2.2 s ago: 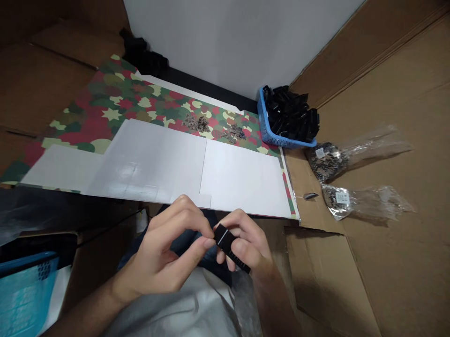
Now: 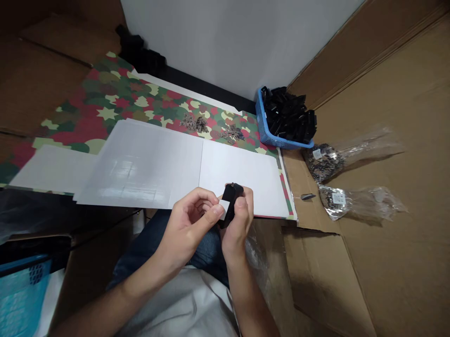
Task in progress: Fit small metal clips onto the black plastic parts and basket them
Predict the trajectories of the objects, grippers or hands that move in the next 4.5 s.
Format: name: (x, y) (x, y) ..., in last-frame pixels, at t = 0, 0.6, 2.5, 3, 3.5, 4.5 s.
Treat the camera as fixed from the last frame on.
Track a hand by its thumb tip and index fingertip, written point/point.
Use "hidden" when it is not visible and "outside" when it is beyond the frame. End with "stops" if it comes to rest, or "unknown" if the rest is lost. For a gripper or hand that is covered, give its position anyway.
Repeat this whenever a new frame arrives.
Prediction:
left hand: (225, 205)/(217, 209) (220, 200)/(220, 200) (132, 113)/(139, 119) (151, 38)/(146, 40) (163, 44)/(159, 52) (138, 145)/(161, 143)
right hand: (240, 197)/(228, 192) (241, 198)/(224, 195) (290, 96)/(284, 102) unknown

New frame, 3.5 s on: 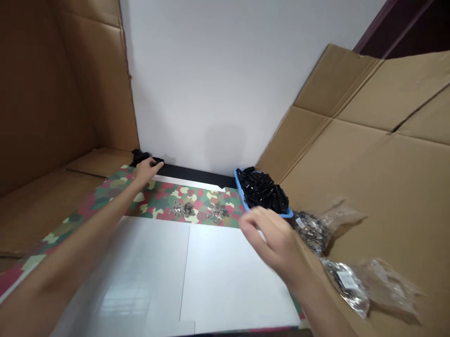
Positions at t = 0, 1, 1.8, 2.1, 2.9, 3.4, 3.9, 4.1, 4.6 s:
black plastic part: hidden (141, 263) (171, 316) (165, 291) (68, 322) (93, 296) (94, 297) (100, 330) outside
small metal clip: hidden hidden hidden hidden (140, 284) (134, 292) (155, 336) outside outside
left hand: (163, 161)/(160, 165) (123, 278)/(144, 263) (152, 327)/(180, 326) (152, 293)/(172, 294) (39, 327)/(76, 309) (81, 290)/(98, 282) (81, 292)/(98, 285) (96, 308)/(111, 313) outside
right hand: (247, 220)/(249, 230) (219, 202)/(222, 206) (181, 296)/(187, 303) (173, 295)/(181, 292) (187, 286)/(186, 290) (155, 295)/(156, 288) (183, 336)/(176, 331) (186, 333)/outside (181, 336)/outside

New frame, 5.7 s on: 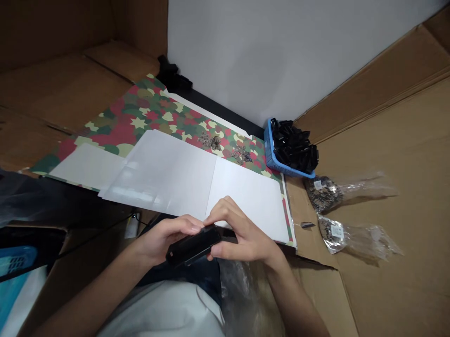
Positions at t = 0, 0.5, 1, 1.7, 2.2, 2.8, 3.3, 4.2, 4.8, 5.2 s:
black plastic part: (194, 245) (201, 234) (198, 230) (199, 232) (204, 232) (206, 255) (207, 260) (239, 253) (252, 250) (256, 227)
small metal clip: hidden hidden hidden (219, 229) (223, 224) hidden hidden (285, 239) (304, 243) (301, 224)
left hand: (198, 227)/(207, 243) (216, 233)/(206, 242) (212, 228)/(209, 235) (209, 232)/(204, 235) (211, 227)/(216, 239) (206, 237)/(223, 253) (214, 238)/(217, 261) (217, 145)/(213, 142) (222, 148)/(218, 144) (228, 168)/(225, 174)
right hand: (210, 253)/(206, 228) (206, 242)/(208, 229) (223, 237)/(214, 226) (217, 235)/(219, 234) (210, 255)/(211, 238) (206, 274)/(215, 251) (207, 269)/(217, 259) (248, 253)/(234, 237) (264, 254)/(250, 233) (259, 233)/(262, 217)

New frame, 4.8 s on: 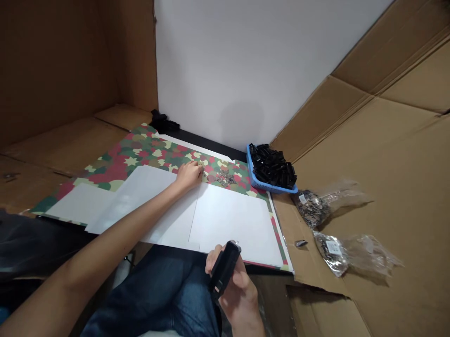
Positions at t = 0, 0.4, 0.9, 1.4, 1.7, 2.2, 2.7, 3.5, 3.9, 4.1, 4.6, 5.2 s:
black plastic part: (224, 270) (233, 246) (222, 251) (220, 251) (220, 250) (200, 260) (198, 266) (210, 263) (206, 279) (208, 287) (214, 294) (202, 289)
small metal clip: (236, 243) (251, 235) (240, 254) (245, 253) (247, 253) hidden hidden hidden hidden hidden hidden hidden
left hand: (205, 174)/(202, 171) (202, 191)/(200, 197) (201, 239)/(201, 244) (198, 241)/(211, 250) (196, 251)/(206, 241) (192, 269)/(203, 249) (193, 274)/(209, 255) (199, 271)/(206, 241) (188, 281)/(204, 263) (185, 289)/(203, 271) (183, 302)/(198, 269) (188, 285)/(185, 288)
right hand: (235, 272)/(224, 252) (234, 253)/(239, 235) (216, 259)/(226, 244) (216, 258)/(228, 246) (216, 256)/(224, 245) (196, 262)/(196, 262) (194, 263)/(200, 266) (206, 278)/(206, 269) (200, 297)/(200, 284) (199, 312)/(203, 293) (198, 303)/(204, 289) (192, 306)/(195, 270)

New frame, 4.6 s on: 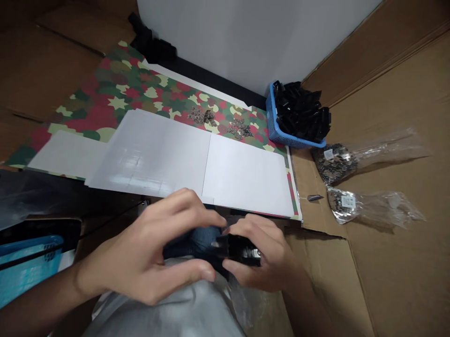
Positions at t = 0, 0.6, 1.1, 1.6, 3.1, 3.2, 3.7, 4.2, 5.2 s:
black plastic part: (238, 249) (226, 245) (231, 245) (230, 244) (245, 183) (243, 187) (234, 194) (224, 201) (226, 204)
small metal clip: hidden hidden hidden hidden (247, 165) (247, 167) (240, 173) (232, 179) (229, 187)
left hand: (207, 261)/(223, 231) (210, 243)/(208, 248) (203, 244)/(217, 227) (203, 245)/(211, 247) (212, 200)/(210, 204) (215, 203)/(212, 206) (214, 201)/(213, 207) (215, 202)/(215, 207) (223, 208)/(221, 197)
right hand: (221, 257)/(226, 244) (213, 255)/(216, 227) (222, 265)/(218, 247) (224, 264)/(218, 248) (251, 173)/(233, 176) (254, 177)/(229, 179) unknown

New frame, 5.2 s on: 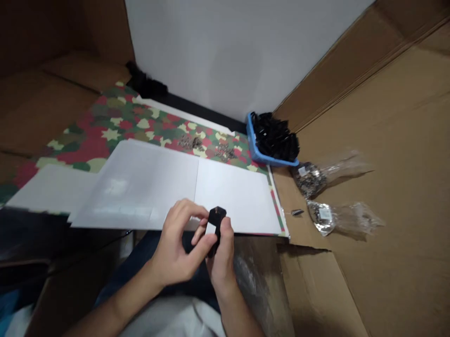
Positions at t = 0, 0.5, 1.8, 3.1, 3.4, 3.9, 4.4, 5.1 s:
black plastic part: (215, 229) (283, 166) hidden hidden hidden hidden hidden hidden
black plastic part: hidden hidden hidden (167, 114) (166, 113) (184, 85) (163, 138) (160, 177)
left hand: (212, 234)/(210, 224) (178, 216)/(181, 202) (161, 61)/(165, 71) (146, 70)/(143, 70) (172, 108)/(169, 107) (180, 78)/(197, 96) (153, 134)/(169, 136) (146, 173)/(170, 179)
right hand: (224, 219)/(197, 228) (280, 155)/(280, 157) (221, 162)/(223, 157) (218, 161)/(219, 155) (221, 160)/(222, 154) (215, 162)/(217, 157) (225, 153)/(229, 148) (224, 148)/(228, 145)

